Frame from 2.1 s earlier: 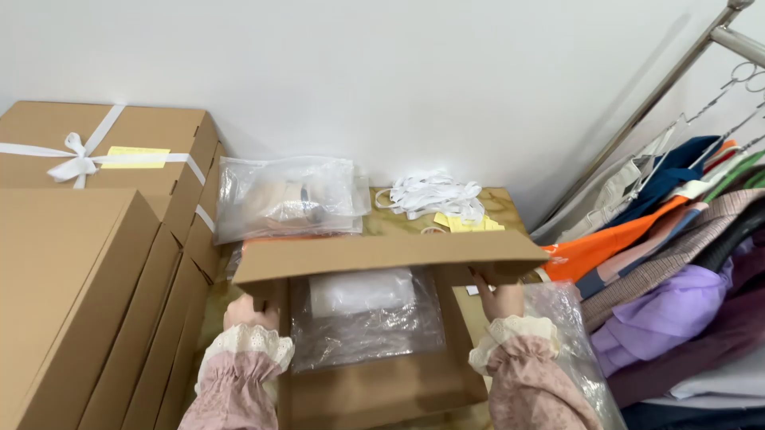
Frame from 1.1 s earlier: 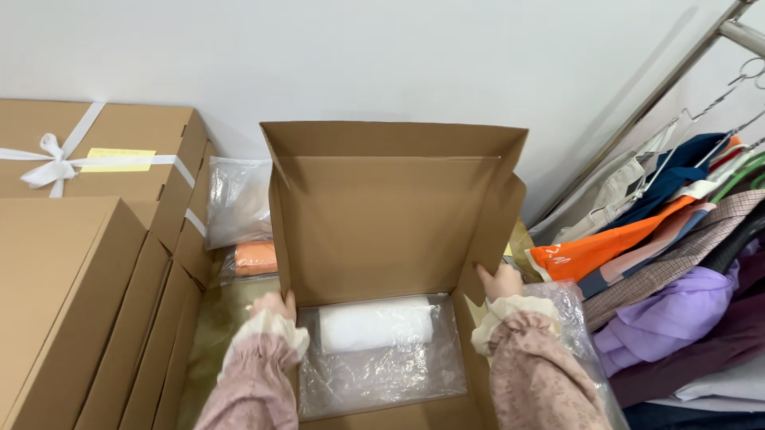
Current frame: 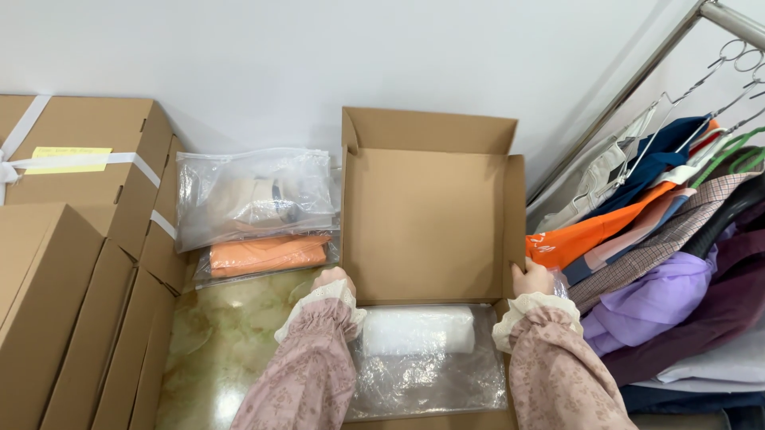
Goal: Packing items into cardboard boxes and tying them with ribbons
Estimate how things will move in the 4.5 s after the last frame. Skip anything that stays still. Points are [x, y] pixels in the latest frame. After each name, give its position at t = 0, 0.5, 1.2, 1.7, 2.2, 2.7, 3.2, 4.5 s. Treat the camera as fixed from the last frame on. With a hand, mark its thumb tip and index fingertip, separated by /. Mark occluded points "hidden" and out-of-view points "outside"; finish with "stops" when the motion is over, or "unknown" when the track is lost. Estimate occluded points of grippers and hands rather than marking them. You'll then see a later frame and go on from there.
white rolled cloth in clear bag: [424, 352] [424, 352] [418, 340] [418, 346] [424, 368] [394, 317] [255, 170] [258, 176]
left hand: [341, 285]/[341, 290] [341, 271]/[341, 275] [373, 354]/[345, 332] [374, 337]/[343, 334] [381, 343]/[360, 352] [333, 305]/[309, 319] [206, 157]/[184, 169] [232, 176]/[209, 163]
right hand: [512, 266]/[514, 263] [500, 262]/[503, 254] [471, 339]/[495, 322] [464, 326]/[491, 326] [469, 349]/[479, 350] [449, 285]/[455, 281] [306, 148]/[318, 148] [322, 171]/[333, 151]

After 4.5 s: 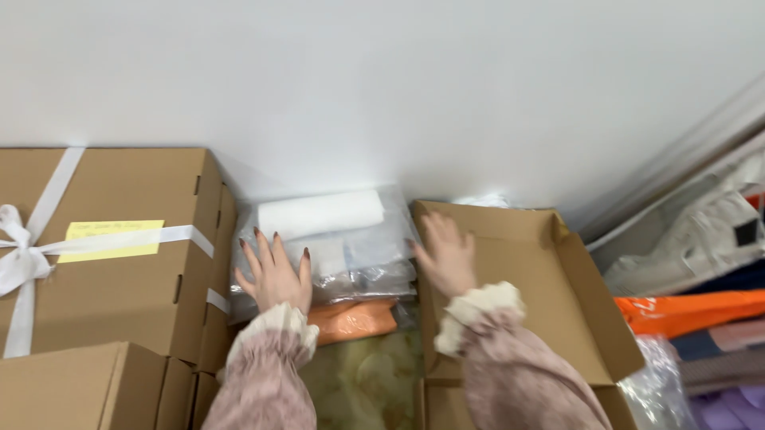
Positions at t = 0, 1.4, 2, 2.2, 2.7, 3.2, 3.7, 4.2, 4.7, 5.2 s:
plain brown cardboard box: [520, 311] [531, 404] outside outside outside outside outside outside outside outside
left hand: [307, 254]/[277, 236] outside/[407, 425] outside outside outside outside outside outside outside outside
right hand: [413, 243]/[424, 216] [671, 427]/[666, 414] outside outside outside outside outside outside outside outside

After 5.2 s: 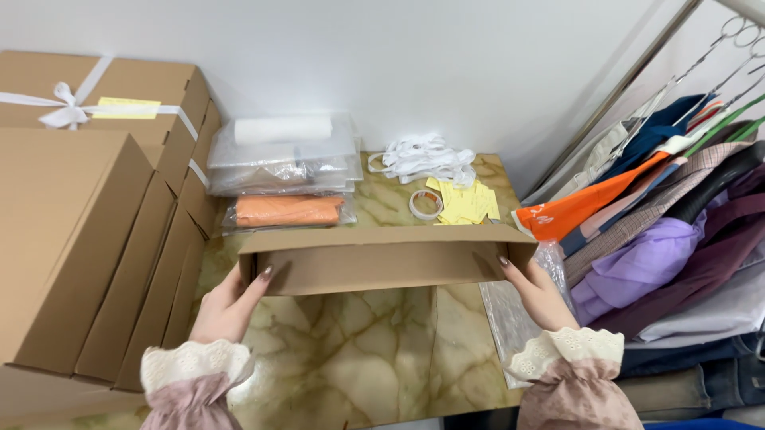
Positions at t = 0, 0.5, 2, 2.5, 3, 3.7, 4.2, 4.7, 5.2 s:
plain brown cardboard box: [385, 263] [384, 246] [380, 232] [377, 230] [374, 233] [369, 300] [363, 302] [363, 302] [371, 320]
left hand: [276, 270]/[265, 256] [255, 232]/[252, 256] [277, 201]/[267, 188] [323, 200]/[320, 179] [307, 186]/[293, 187] [292, 334]/[263, 311] [340, 340]/[318, 311] [310, 302]/[291, 277] [299, 351]/[276, 324]
right hand: [501, 257]/[497, 244] [507, 224]/[504, 242] [495, 201]/[484, 183] [431, 194]/[429, 176] [430, 186]/[443, 179] [449, 343]/[489, 288] [385, 332]/[405, 301] [401, 284]/[428, 260] [444, 328]/[456, 310]

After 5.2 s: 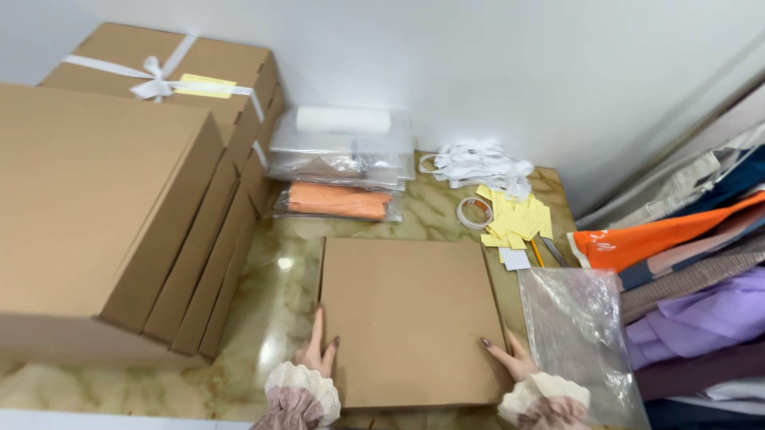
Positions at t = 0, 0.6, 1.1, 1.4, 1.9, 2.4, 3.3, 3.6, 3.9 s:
plain brown cardboard box: [410, 320] [437, 301] [120, 183] outside outside [15, 154] [49, 151] stops
left hand: [337, 338]/[318, 308] [313, 377]/[286, 302] outside outside outside outside outside outside outside
right hand: [486, 341]/[498, 324] [563, 343]/[555, 315] [281, 233]/[290, 192] outside/[53, 150] outside outside outside outside outside

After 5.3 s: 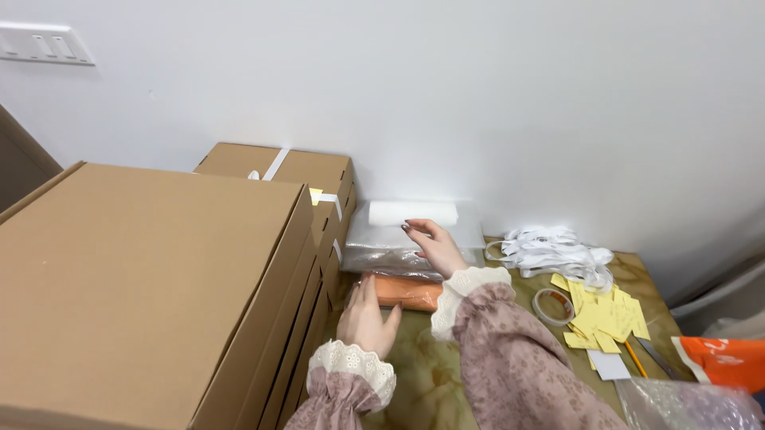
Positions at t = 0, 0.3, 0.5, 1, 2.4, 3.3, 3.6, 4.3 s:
cardboard box tied with white ribbon: [277, 173] [277, 173] [277, 173] [273, 183] [298, 186] [332, 198] [333, 198] [369, 214]
yellow paper note: [314, 196] [314, 196] [314, 196] [314, 196] [331, 189] [367, 196] [368, 197] [409, 216]
left hand: [398, 306]/[371, 274] [387, 268]/[360, 245] [382, 255]/[356, 232] [374, 249]/[347, 223] [364, 249]/[352, 228] [386, 265]/[361, 235] [389, 269]/[353, 246] [368, 264]/[344, 281]
right hand: [408, 228]/[406, 223] [369, 192]/[372, 188] [350, 189]/[352, 182] [327, 195]/[336, 191] [363, 184]/[369, 186] [396, 179]/[397, 192] [392, 183]/[392, 193] [435, 167]/[448, 169]

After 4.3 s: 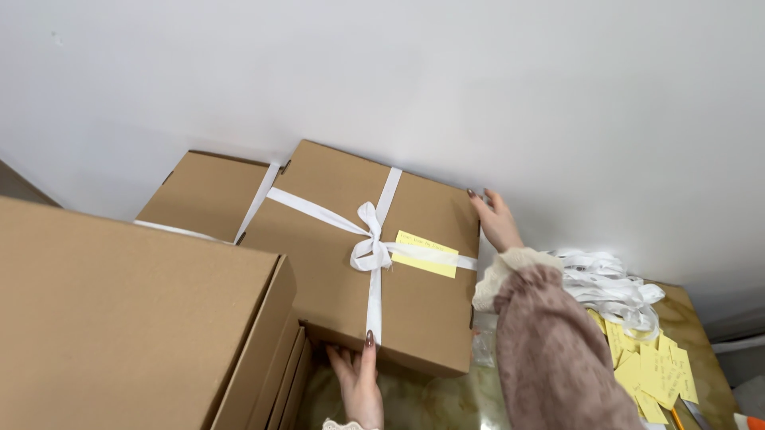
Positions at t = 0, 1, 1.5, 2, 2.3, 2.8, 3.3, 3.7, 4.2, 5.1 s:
cardboard box tied with white ribbon: [371, 253] [470, 330] outside outside outside outside outside outside stops
yellow paper note: [426, 254] [554, 358] outside outside outside outside outside outside outside [688, 363]
left hand: [367, 342]/[329, 347] outside/[418, 410] outside outside outside outside outside outside outside outside/[492, 426]
right hand: [471, 193]/[484, 190] [627, 280]/[627, 285] outside outside outside outside outside outside outside [679, 367]/[683, 362]

